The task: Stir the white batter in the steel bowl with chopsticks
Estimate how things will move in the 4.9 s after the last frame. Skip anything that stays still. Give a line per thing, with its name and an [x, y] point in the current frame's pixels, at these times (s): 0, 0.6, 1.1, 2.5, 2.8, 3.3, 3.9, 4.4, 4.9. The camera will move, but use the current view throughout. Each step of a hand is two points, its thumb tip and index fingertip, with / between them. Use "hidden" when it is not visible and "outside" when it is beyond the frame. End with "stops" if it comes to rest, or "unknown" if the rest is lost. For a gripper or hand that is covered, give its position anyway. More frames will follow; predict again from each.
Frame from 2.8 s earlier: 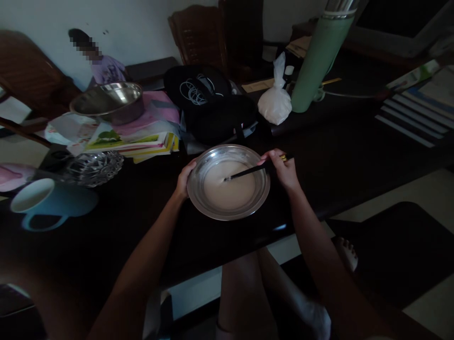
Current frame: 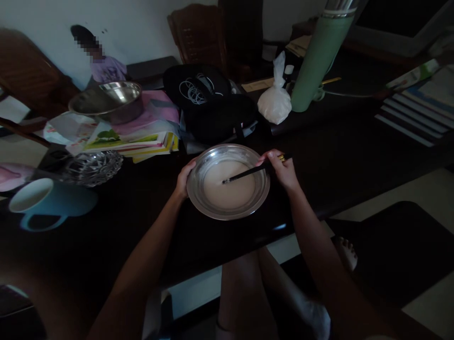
right hand: [270, 151]/[263, 160] [272, 150]/[264, 160] [271, 150]/[263, 160] [271, 151]/[263, 160] [271, 151]/[263, 160] [276, 148]/[267, 160] [270, 152]/[262, 162] [276, 148]/[266, 159] [279, 147]/[268, 160]

